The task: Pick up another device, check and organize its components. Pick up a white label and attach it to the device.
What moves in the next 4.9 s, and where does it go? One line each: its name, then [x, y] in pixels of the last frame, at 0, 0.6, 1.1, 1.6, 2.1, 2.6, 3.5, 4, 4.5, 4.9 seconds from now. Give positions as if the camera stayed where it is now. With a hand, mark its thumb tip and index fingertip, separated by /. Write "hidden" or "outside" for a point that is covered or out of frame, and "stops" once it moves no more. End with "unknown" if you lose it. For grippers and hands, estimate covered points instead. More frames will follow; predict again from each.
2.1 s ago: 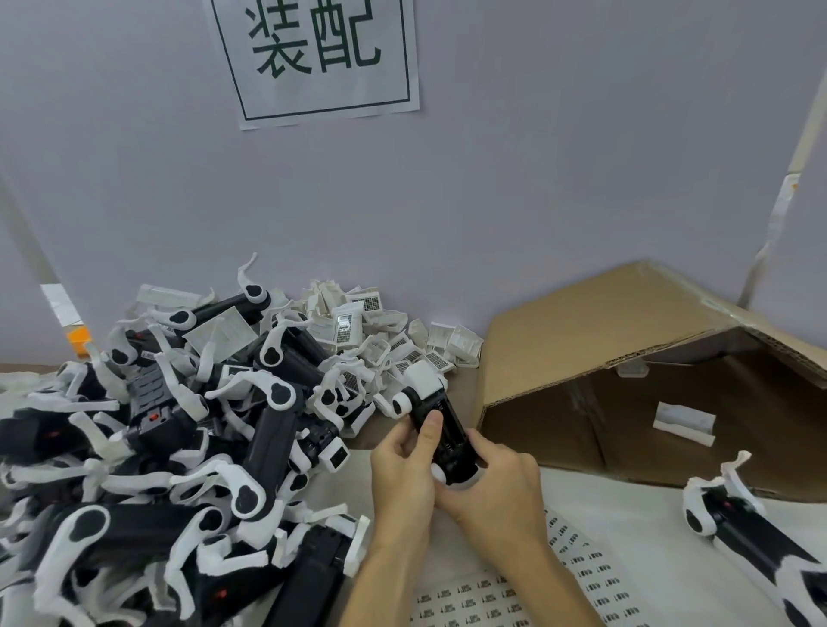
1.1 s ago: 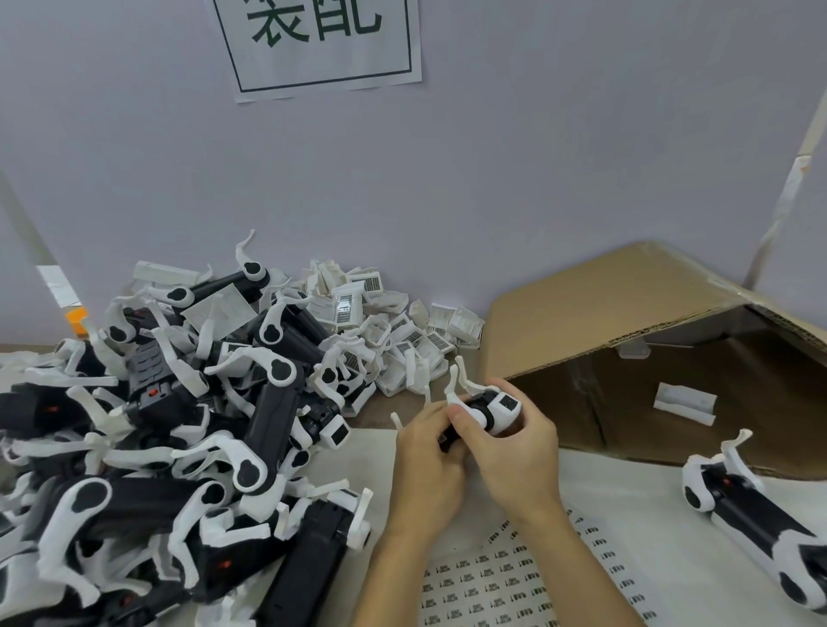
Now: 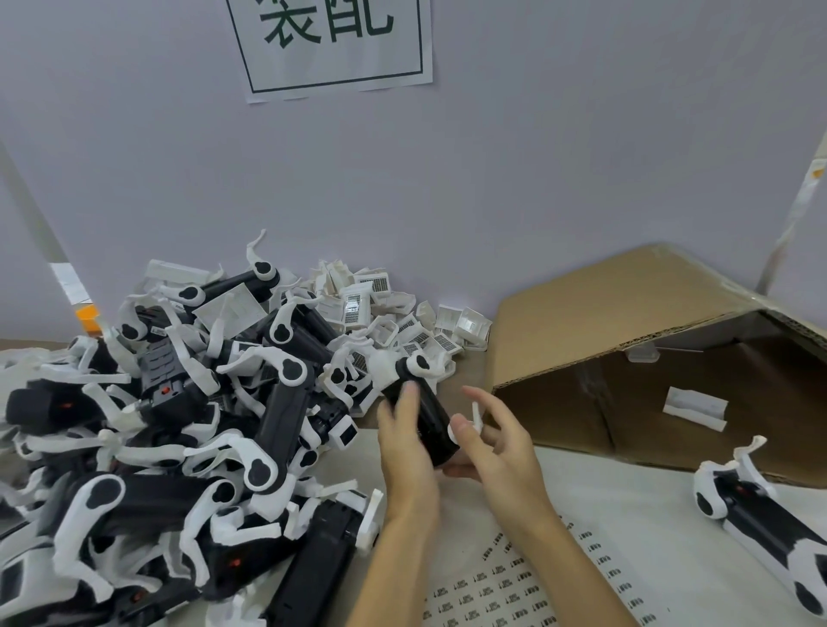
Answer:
black and white robot dog toy: [421, 407] [428, 391] [439, 397] [437, 396] [441, 396] [442, 397] [446, 392] [410, 395] [395, 405] [400, 402]
left hand: [415, 380]/[419, 387] [419, 400]/[413, 392] [426, 402]/[425, 379] [422, 403]/[420, 379] [428, 405]/[426, 379] [429, 403]/[429, 376] [435, 399]/[436, 375] [426, 393]/[434, 401] [405, 395]/[403, 400] [410, 395]/[408, 397]
right hand: [450, 417]/[461, 384] [468, 417]/[480, 394] [443, 434]/[431, 439] [446, 442]/[427, 437] [446, 435]/[431, 436] [453, 446]/[432, 438] [452, 435]/[441, 428] [459, 452]/[437, 430] [407, 351]/[427, 361] [445, 348]/[443, 339]

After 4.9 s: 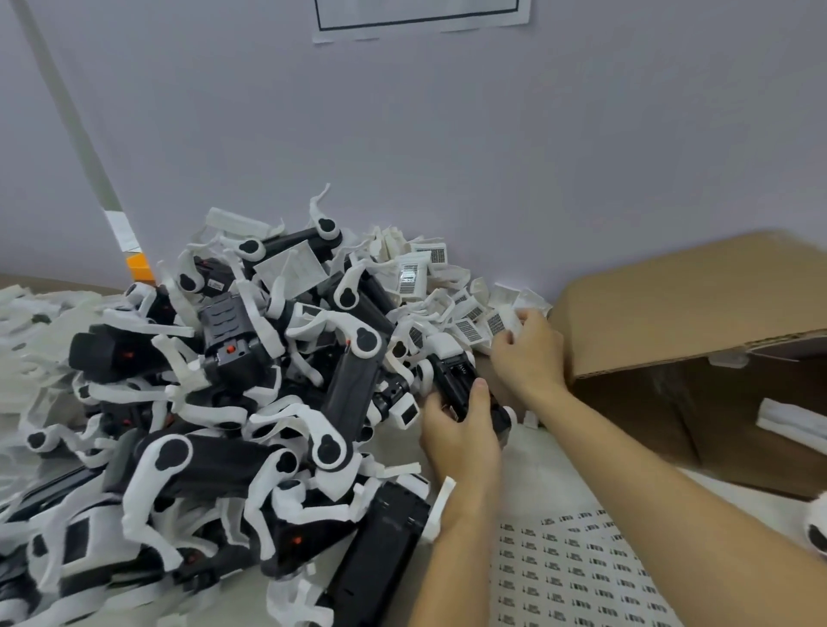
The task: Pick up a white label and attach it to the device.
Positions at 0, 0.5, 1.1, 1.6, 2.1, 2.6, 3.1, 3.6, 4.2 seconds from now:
black and white robot dog toy: [461, 384] [513, 400] [531, 403] [541, 410] [541, 412] [540, 410] [544, 413] [539, 410] [536, 404]
white cover with grid label: [505, 323] [579, 390] [535, 414] [544, 423] [542, 421] [541, 422] [545, 427] [539, 417] [538, 405]
left hand: [475, 378]/[470, 379] [506, 384]/[514, 362] [529, 386]/[543, 375] [531, 379]/[552, 394] [524, 379]/[552, 394] [534, 399]/[552, 387] [527, 388]/[554, 403] [527, 398]/[554, 388] [546, 416]/[547, 382]
right hand: [511, 330]/[509, 321] [544, 385]/[567, 368] [545, 397]/[523, 390] [556, 393]/[523, 390] [558, 389]/[520, 398] [546, 409]/[529, 388] [555, 395]/[528, 398] [544, 397]/[523, 392] [550, 410]/[533, 388]

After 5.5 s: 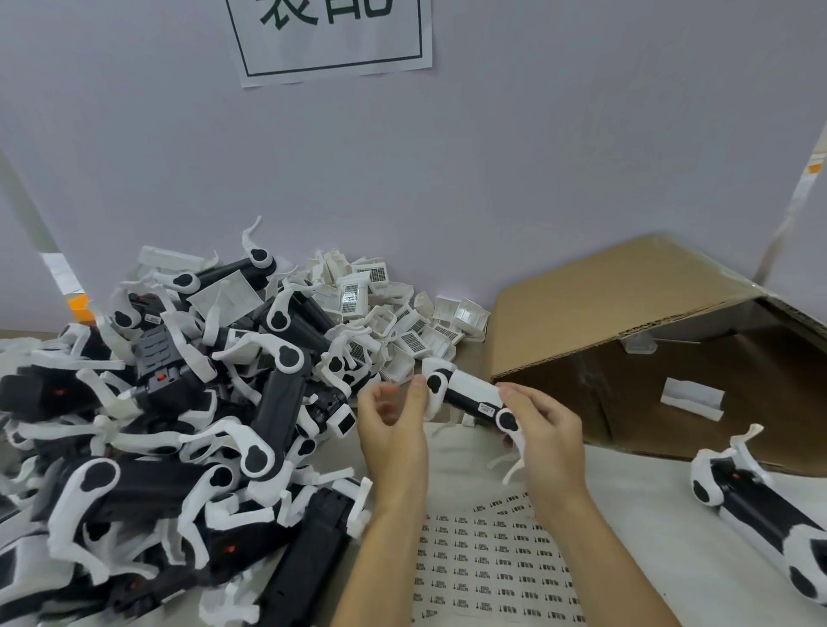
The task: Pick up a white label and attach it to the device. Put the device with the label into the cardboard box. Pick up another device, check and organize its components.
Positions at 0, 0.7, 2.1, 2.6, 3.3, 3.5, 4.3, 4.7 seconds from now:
black and white robot dog toy: [468, 401] [458, 405] [472, 346] [727, 227] hidden hidden hidden hidden
white cover with grid label: [474, 388] [464, 392] [482, 334] [726, 245] hidden hidden hidden hidden
black and white robot dog toy: [300, 335] [300, 335] [300, 335] [300, 335] [300, 335] [300, 335] [413, 293] [484, 266]
left hand: [414, 373]/[407, 387] [417, 372]/[405, 359] [347, 396]/[364, 354] [363, 405]/[377, 366] [411, 402]/[433, 385] [425, 351]/[443, 339] [335, 298]/[337, 300] [494, 287]/[488, 303]
right hand: [500, 389]/[491, 387] [491, 391]/[470, 405] [513, 354]/[482, 364] [647, 207]/[619, 223] [455, 430]/[431, 431] [457, 428]/[434, 426] [455, 428]/[431, 427] [465, 423]/[445, 410]

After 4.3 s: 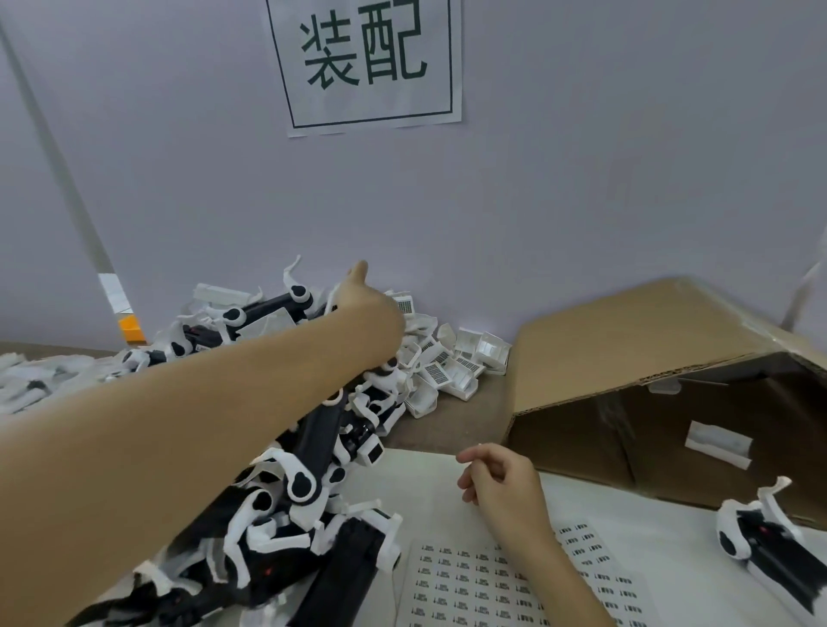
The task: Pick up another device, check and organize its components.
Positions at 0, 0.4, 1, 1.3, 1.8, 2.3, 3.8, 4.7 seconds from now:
black and white robot dog toy: [441, 335] [509, 315] [443, 412] [475, 429] [470, 421] [472, 421] [441, 419] [449, 424]
left hand: [367, 334]/[368, 335] [517, 331]/[511, 346] [443, 420]/[449, 407] [480, 424]/[486, 417] [466, 408]/[474, 414] [481, 425]/[483, 412] [414, 411]/[442, 411] [435, 415]/[436, 402]
right hand: [477, 463]/[454, 461] [486, 458]/[467, 445] [444, 467]/[478, 404] [451, 466]/[468, 413] [450, 466]/[469, 453] [451, 471]/[458, 438] [503, 431]/[485, 414] [489, 470]/[461, 422]

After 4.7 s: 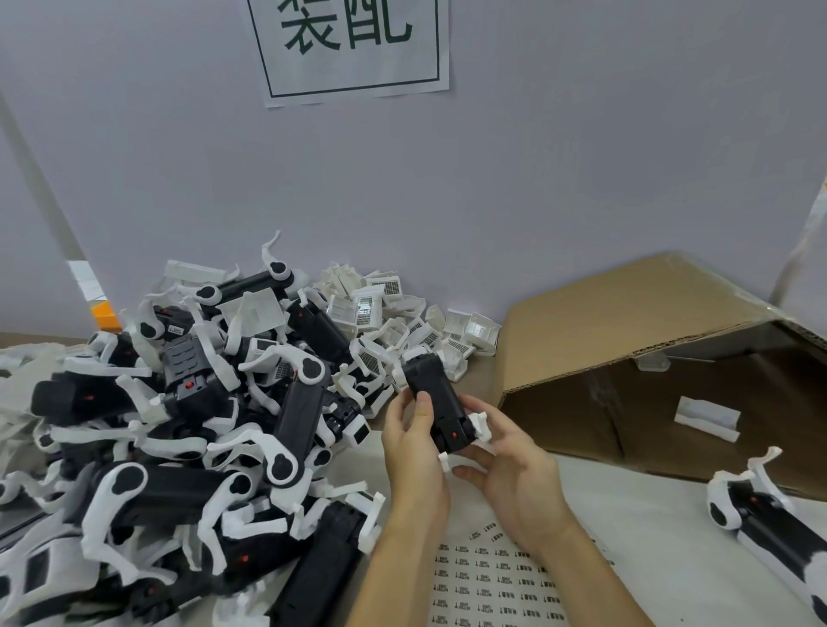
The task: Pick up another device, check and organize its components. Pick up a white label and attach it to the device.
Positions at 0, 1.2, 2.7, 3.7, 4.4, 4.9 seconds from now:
black and white robot dog toy: [438, 402] [451, 409] [456, 415] [479, 412] [469, 412] [480, 446]
left hand: [424, 395]/[425, 382] [436, 405]/[438, 387] [452, 400]/[467, 407] [433, 335]/[431, 349] [434, 324]/[429, 324] [442, 384]/[447, 390]
right hand: [480, 448]/[450, 401] [456, 449]/[450, 406] [492, 436]/[482, 389] [487, 407]/[474, 403] [479, 405]/[472, 398] [467, 414]/[463, 383]

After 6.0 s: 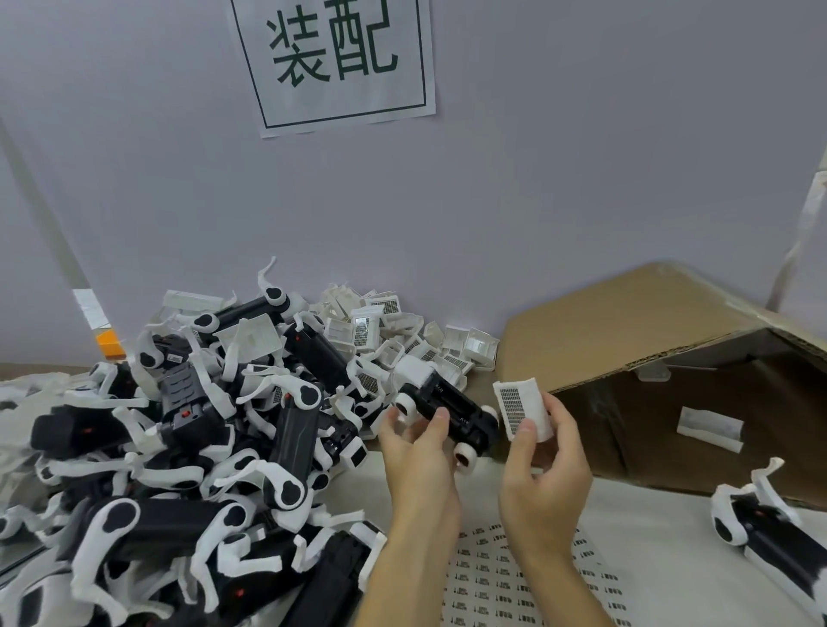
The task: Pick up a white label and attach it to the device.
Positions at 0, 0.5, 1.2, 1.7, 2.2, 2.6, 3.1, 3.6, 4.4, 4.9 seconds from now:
black and white robot dog toy: [446, 408] [440, 413] [436, 413] [453, 409] [464, 414] [470, 418] [454, 416] [464, 413] [462, 425] [466, 419]
white cover with grid label: [522, 410] [525, 397] [479, 399] [484, 403] [490, 402] [488, 410] [473, 410] [466, 419] [462, 434] [465, 425]
left hand: [442, 415]/[416, 401] [441, 406]/[406, 398] [442, 406]/[414, 396] [468, 415]/[435, 381] [451, 407]/[454, 387] [460, 410]/[469, 388] [466, 391]/[452, 387] [464, 396]/[432, 373] [444, 404]/[435, 385] [448, 412]/[438, 381]
right hand: [527, 418]/[535, 388] [521, 413]/[527, 386] [488, 407]/[486, 410] [475, 390]/[483, 345] [477, 390]/[465, 394] [477, 394]/[475, 414] [456, 409]/[449, 393] [469, 407]/[448, 403] [468, 403]/[453, 397] [468, 422]/[455, 401]

